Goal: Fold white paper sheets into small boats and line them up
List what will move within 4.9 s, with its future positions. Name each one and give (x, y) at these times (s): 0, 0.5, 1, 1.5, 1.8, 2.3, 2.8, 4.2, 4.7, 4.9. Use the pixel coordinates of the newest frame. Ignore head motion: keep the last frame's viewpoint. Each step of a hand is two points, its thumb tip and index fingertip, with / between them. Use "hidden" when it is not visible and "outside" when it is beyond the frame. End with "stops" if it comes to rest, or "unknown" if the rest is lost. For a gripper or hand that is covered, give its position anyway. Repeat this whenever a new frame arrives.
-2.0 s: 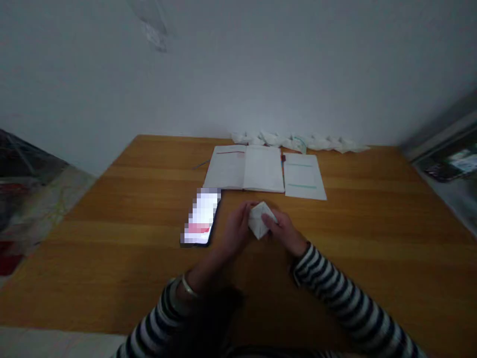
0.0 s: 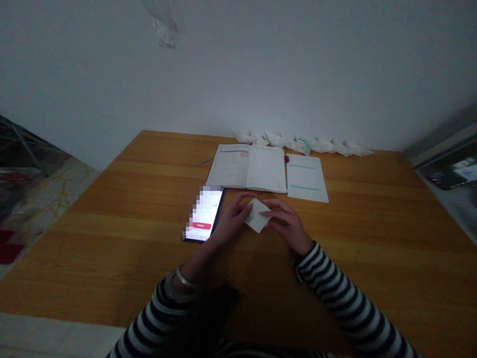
left hand: (255, 206)/(256, 198) (265, 213)/(266, 219) (260, 206)/(252, 215) (260, 206)/(252, 209) (264, 211)/(259, 205) (257, 204)/(255, 202) (266, 218)/(258, 199) (262, 215)/(260, 214) (259, 211)/(256, 216) (266, 217)/(263, 221)
right hand: (267, 221)/(261, 216) (273, 211)/(275, 218) (270, 211)/(277, 220) (269, 212)/(278, 220) (271, 211)/(278, 219) (269, 209)/(277, 214) (270, 209)/(278, 208) (262, 218)/(263, 195) (258, 224)/(261, 196) (258, 222)/(262, 196)

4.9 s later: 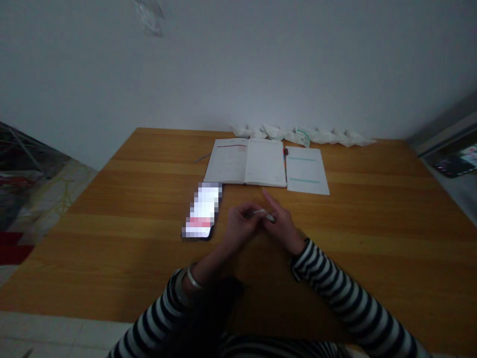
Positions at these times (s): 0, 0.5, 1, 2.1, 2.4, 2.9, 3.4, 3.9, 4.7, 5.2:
folded white paper: (265, 214) (260, 207) (269, 206) (261, 205) (256, 207) (261, 208) (259, 209) (257, 214) (260, 205) (258, 201)
left hand: (265, 212)/(262, 216) (253, 202)/(255, 196) (270, 219)/(275, 207) (259, 214)/(266, 201) (256, 202)/(263, 201) (261, 205)/(269, 202) (259, 204)/(259, 214) (257, 201)/(257, 212) (264, 213)/(261, 187) (257, 211)/(263, 195)
right hand: (257, 217)/(261, 190) (265, 206)/(265, 189) (267, 206)/(265, 197) (273, 210)/(260, 205) (268, 212)/(263, 195) (260, 213)/(261, 225) (258, 215)/(262, 232) (257, 217)/(265, 235) (263, 209)/(266, 229) (268, 209)/(262, 227)

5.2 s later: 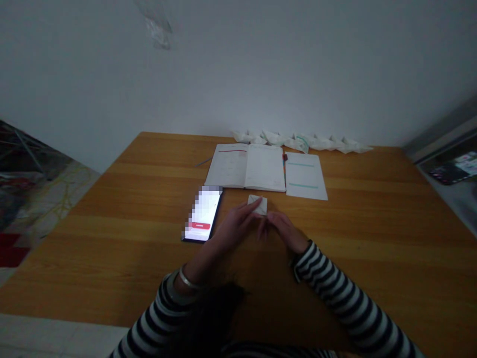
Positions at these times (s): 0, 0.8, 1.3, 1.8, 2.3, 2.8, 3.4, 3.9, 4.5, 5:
folded white paper: (258, 205) (261, 210) (259, 213) (262, 211) (264, 212) (261, 211) (260, 212) (262, 211) (263, 208) (261, 213)
left hand: (257, 215)/(263, 200) (262, 221)/(267, 207) (260, 216)/(265, 209) (257, 210)/(258, 210) (261, 210)/(259, 214) (262, 213)/(262, 212) (260, 208)/(253, 215) (257, 207)/(250, 198) (256, 205)/(257, 210) (260, 209)/(253, 219)
right hand: (268, 213)/(261, 231) (263, 218)/(262, 201) (264, 217)/(265, 213) (266, 213)/(270, 215) (269, 212)/(271, 218) (267, 213)/(266, 214) (264, 210)/(268, 216) (267, 208)/(273, 198) (271, 209)/(273, 210) (268, 209)/(271, 210)

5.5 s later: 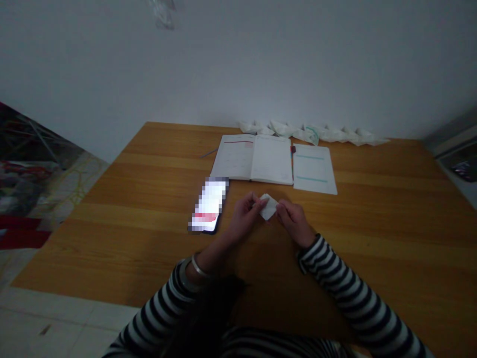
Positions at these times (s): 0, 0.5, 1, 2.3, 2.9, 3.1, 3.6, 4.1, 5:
left hand: (266, 201)/(259, 209) (264, 198)/(258, 207) (265, 204)/(259, 213) (268, 201)/(262, 210) (267, 203)/(265, 198) (265, 202)/(262, 197) (265, 198)/(265, 210) (269, 202)/(274, 212) (270, 207)/(268, 195)
right hand: (276, 206)/(277, 217) (275, 210)/(275, 210) (275, 205)/(277, 207) (275, 203)/(281, 201) (274, 206)/(273, 187) (276, 204)/(272, 187) (278, 202)/(275, 189) (271, 215)/(264, 198) (278, 204)/(275, 205)

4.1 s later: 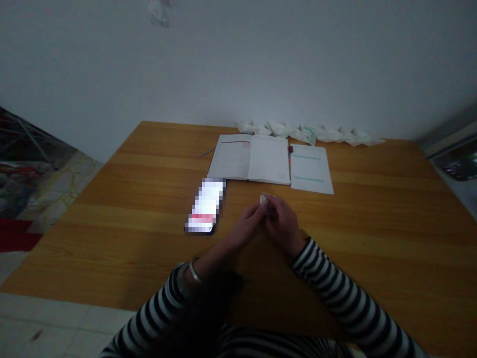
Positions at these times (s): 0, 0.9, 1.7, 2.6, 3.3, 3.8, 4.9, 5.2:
left hand: (266, 203)/(272, 212) (267, 207)/(265, 195) (266, 201)/(256, 209) (266, 204)/(263, 195) (262, 200)/(267, 202) (252, 199)/(256, 202) (263, 207)/(266, 205) (262, 209)/(262, 205)
right hand: (268, 216)/(261, 198) (276, 205)/(272, 206) (272, 204)/(275, 212) (265, 207)/(271, 205) (272, 204)/(268, 198) (262, 210)/(265, 203) (265, 211)/(262, 208) (267, 209)/(263, 206)

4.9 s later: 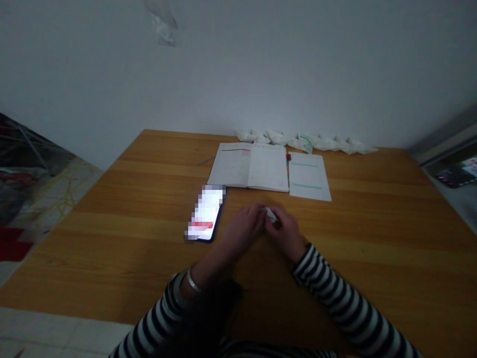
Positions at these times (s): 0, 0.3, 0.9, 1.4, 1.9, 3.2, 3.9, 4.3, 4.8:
folded white paper: (271, 215) (268, 213) (276, 212) (267, 208) (266, 204) (264, 209) (273, 203) (274, 203) (270, 205)
left hand: (262, 214)/(265, 212) (262, 216)/(262, 212) (269, 218)/(271, 215) (252, 205)/(255, 208) (247, 199)/(244, 204) (252, 203)/(255, 198) (265, 215)/(269, 196) (267, 220)/(274, 203) (259, 223)/(267, 206)
right hand: (265, 218)/(262, 215) (267, 216)/(263, 213) (277, 207)/(274, 206) (277, 205)/(276, 208) (285, 204)/(285, 208) (275, 205)/(276, 199) (268, 210)/(268, 201) (269, 211)/(267, 197) (265, 216)/(257, 205)

